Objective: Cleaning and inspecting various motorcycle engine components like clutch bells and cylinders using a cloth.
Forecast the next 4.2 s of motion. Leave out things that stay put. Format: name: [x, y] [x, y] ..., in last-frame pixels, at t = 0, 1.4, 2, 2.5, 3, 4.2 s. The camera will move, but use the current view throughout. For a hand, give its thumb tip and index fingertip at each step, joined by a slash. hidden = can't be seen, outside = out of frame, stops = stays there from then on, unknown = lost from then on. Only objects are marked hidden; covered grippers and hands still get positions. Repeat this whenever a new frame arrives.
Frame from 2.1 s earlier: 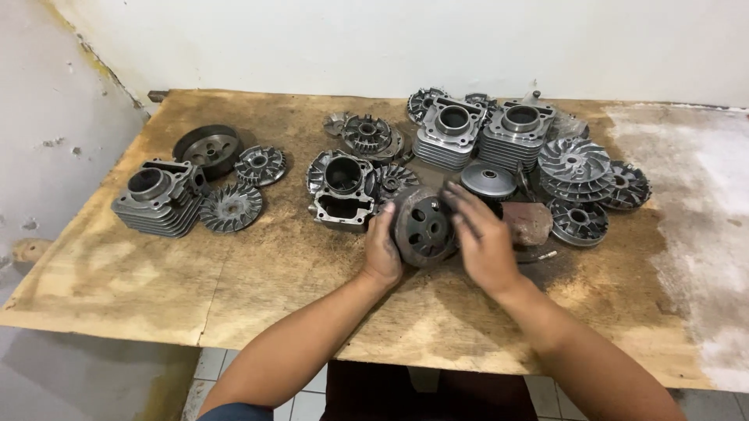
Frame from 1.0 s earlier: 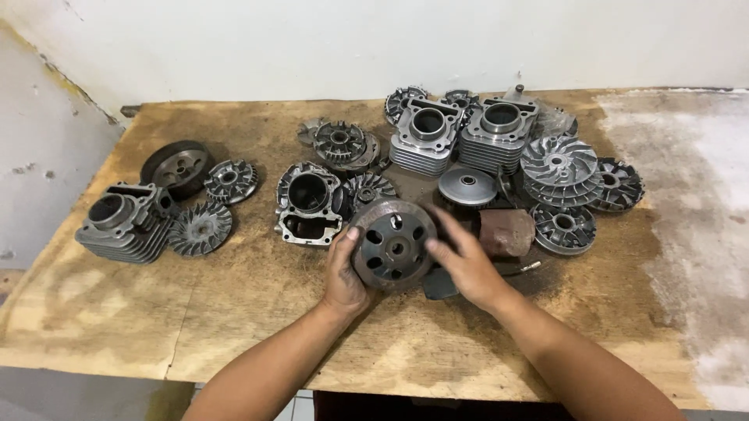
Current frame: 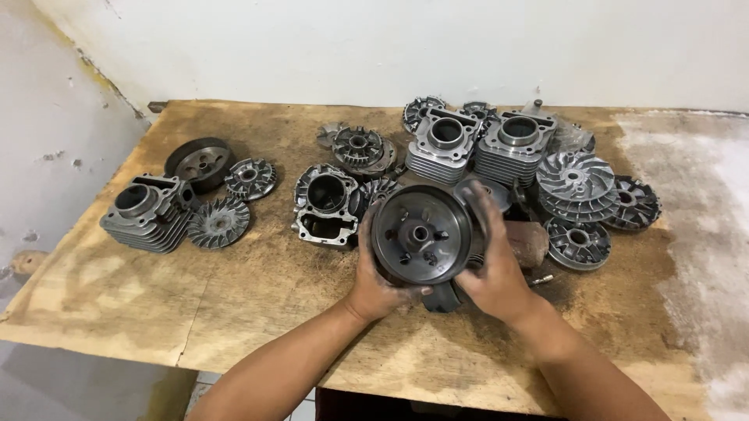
dark steel clutch bell: [420, 235] [413, 234] [447, 259] [451, 263] [448, 266] [438, 254]
dark grey abrasive cloth: [440, 297] [498, 235] [488, 240] [485, 239] [484, 243] [483, 255]
left hand: [434, 293]/[374, 204] [431, 276]/[389, 228] [446, 296]/[461, 284] [445, 303]/[466, 283] [439, 312]/[457, 275] [441, 290]/[445, 272]
right hand: [436, 248]/[467, 192] [485, 222]/[495, 209] [470, 247]/[471, 228] [482, 249]/[481, 234] [478, 259]/[480, 218] [482, 227]/[502, 202]

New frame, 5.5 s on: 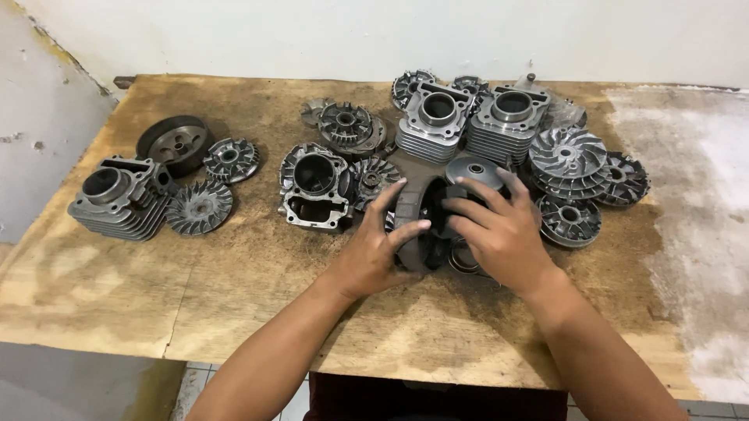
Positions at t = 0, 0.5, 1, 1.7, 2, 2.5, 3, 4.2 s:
dark steel clutch bell: [421, 225] [414, 218] [421, 224] [419, 220] [418, 220] [441, 215] [413, 221] [410, 233]
dark grey abrasive cloth: [459, 199] [450, 222] [453, 234] [441, 250] [436, 259] [456, 250] [437, 241] [431, 270]
left hand: [417, 271]/[428, 224] [412, 262]/[419, 220] [415, 261]/[429, 245] [416, 254]/[423, 245] [421, 255]/[426, 233] [438, 260]/[445, 229] [362, 201]/[416, 190] [407, 269]/[410, 185]
right hand: [455, 214]/[453, 223] [444, 266]/[432, 254] [448, 264]/[442, 247] [443, 288]/[431, 266] [438, 284]/[431, 268] [436, 269]/[439, 246] [430, 261]/[425, 259] [447, 295]/[420, 260]

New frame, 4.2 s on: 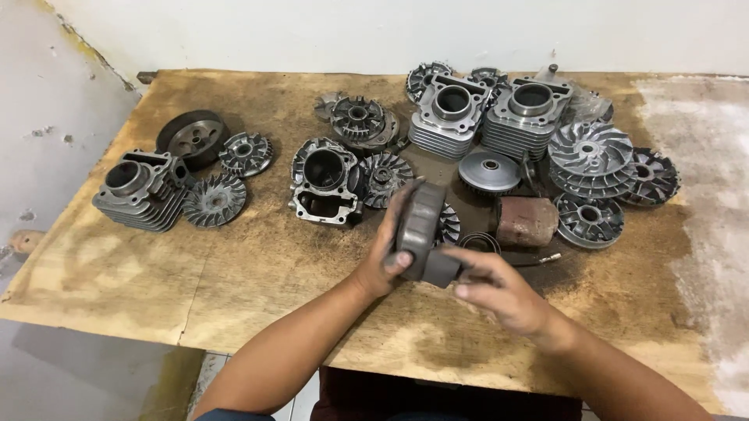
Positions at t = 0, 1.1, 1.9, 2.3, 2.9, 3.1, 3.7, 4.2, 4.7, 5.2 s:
left hand: [415, 266]/[422, 180] [399, 235]/[413, 180] [399, 217]/[421, 179] [396, 218]/[415, 199] [395, 209]/[424, 202] [397, 207]/[429, 202] [400, 208]/[432, 208] [395, 208]/[429, 220] [411, 206]/[436, 207] [434, 276]/[422, 177]
right hand: [456, 294]/[431, 256] [452, 261]/[433, 229] [452, 252]/[440, 231] [457, 254]/[438, 232] [457, 261]/[437, 232] [461, 251]/[441, 221] [462, 262]/[446, 234] [465, 248]/[447, 226] [459, 252]/[446, 236] [445, 294]/[428, 271]

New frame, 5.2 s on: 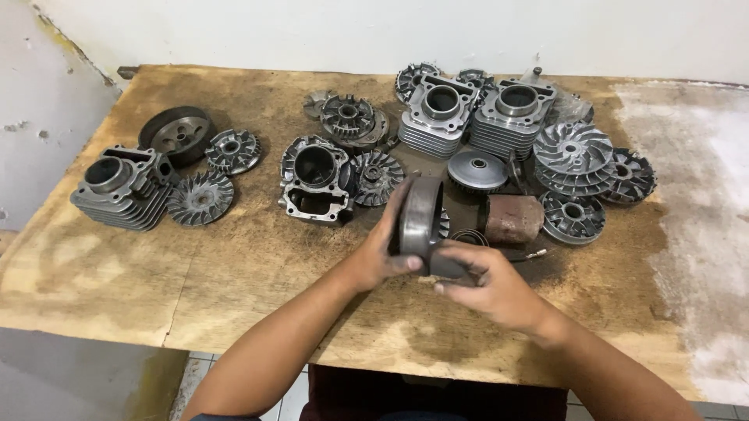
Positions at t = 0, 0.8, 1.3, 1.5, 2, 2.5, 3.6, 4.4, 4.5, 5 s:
dark steel clutch bell: [420, 225] [443, 217] [412, 217] [418, 223] [425, 231] [421, 231] [429, 242] [434, 244] [434, 243] [417, 231]
dark grey abrasive cloth: [447, 263] [475, 253] [422, 257] [427, 263] [453, 257] [450, 266] [468, 248] [474, 247] [474, 247] [427, 260]
left hand: [430, 272]/[416, 175] [429, 278]/[395, 173] [418, 245]/[410, 188] [417, 263]/[409, 182] [436, 290]/[418, 188] [435, 290]/[413, 186] [446, 303]/[425, 194] [441, 298]/[432, 209] [441, 298]/[433, 211] [377, 234]/[400, 172]
right hand: [439, 290]/[422, 268] [445, 274]/[437, 254] [415, 282]/[414, 264] [406, 301]/[405, 255] [446, 275]/[423, 242] [459, 288]/[431, 270] [498, 246]/[445, 227] [472, 267]/[451, 238] [455, 276]/[448, 247] [425, 277]/[417, 274]

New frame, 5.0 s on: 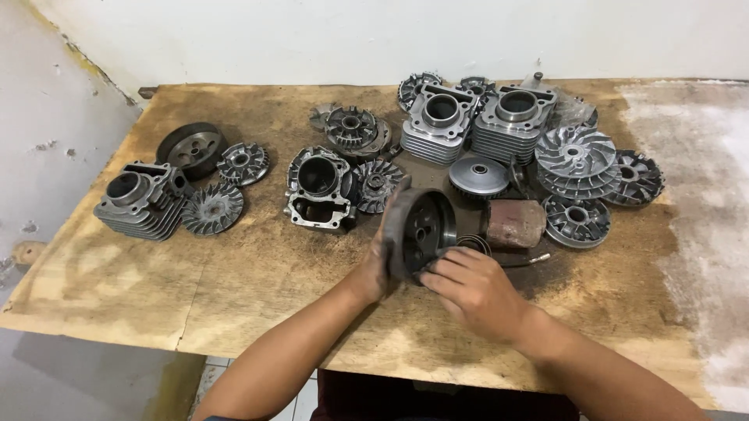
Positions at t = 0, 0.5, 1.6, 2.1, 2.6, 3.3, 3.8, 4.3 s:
dark grey abrasive cloth: [431, 264] [445, 265] [439, 229] [443, 226] hidden hidden [439, 265] [455, 258]
left hand: [379, 238]/[403, 178] [432, 274]/[424, 194] [408, 246]/[412, 188] [399, 223]/[407, 179] [404, 223]/[420, 187] [409, 224]/[414, 184] [421, 257]/[419, 188] [437, 294]/[431, 203]
right hand: [429, 280]/[421, 278] [454, 283]/[433, 241] [448, 285]/[432, 253] [452, 285]/[432, 252] [455, 263]/[442, 238] [453, 276]/[437, 248] [452, 293]/[427, 257] [475, 261]/[437, 235]

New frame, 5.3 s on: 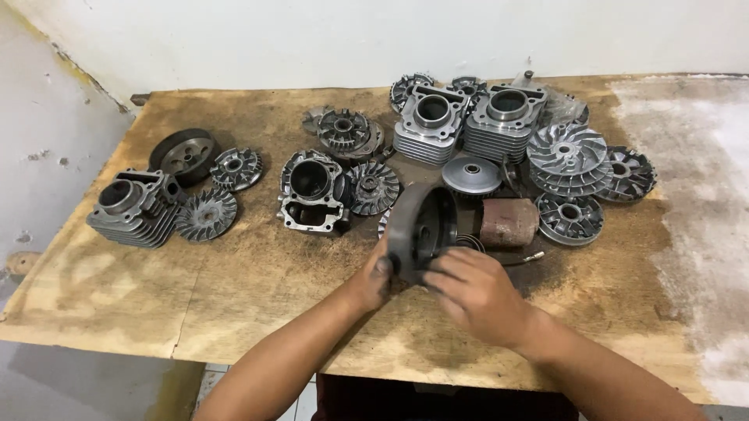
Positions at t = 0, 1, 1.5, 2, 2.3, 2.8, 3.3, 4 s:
dark steel clutch bell: [423, 230] [422, 241] [402, 223] [382, 206] [389, 206] [410, 219] [426, 222] [422, 220]
dark grey abrasive cloth: [426, 275] [446, 275] [423, 254] [450, 253] [446, 252] [449, 264] stops
left hand: [380, 256]/[416, 200] [434, 301]/[422, 197] [384, 238]/[402, 184] [340, 211]/[363, 184] [360, 212]/[384, 187] [361, 203]/[397, 182] [378, 202]/[400, 170] [421, 271]/[389, 186]
right hand: [429, 285]/[421, 277] [447, 300]/[427, 275] [436, 270]/[420, 260] [446, 257]/[445, 241] [430, 262]/[444, 246] [413, 265]/[449, 187] [414, 271]/[462, 183] [438, 270]/[457, 192]

